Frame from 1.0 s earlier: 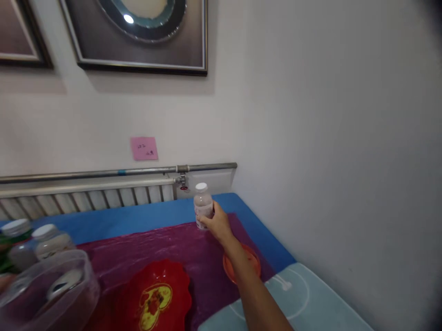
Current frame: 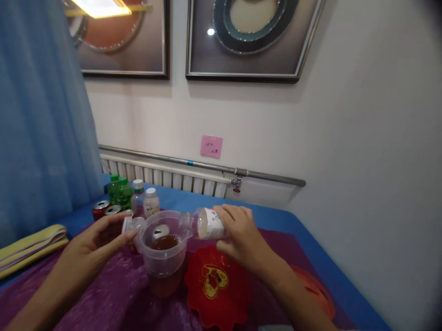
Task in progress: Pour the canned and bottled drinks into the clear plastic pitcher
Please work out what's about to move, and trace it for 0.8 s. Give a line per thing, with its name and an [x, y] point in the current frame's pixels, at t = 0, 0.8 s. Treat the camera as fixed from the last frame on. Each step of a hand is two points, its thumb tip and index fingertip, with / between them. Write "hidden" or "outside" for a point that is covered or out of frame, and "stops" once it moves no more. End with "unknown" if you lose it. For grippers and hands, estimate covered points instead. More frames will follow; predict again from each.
small clear bottle with white label: [207, 223] [187, 214]
white bottle cap: [178, 241] [121, 276]
right hand: [225, 236]/[211, 210] [204, 205]/[191, 199]

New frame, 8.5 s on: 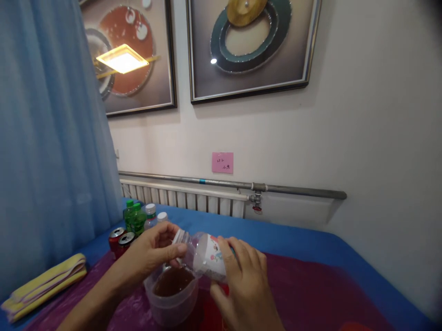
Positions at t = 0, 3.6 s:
small clear bottle with white label: [206, 256] [173, 236]
white bottle cap: [179, 241] [173, 225]
left hand: [191, 243]/[184, 241] outside
right hand: [224, 272]/[217, 238] outside

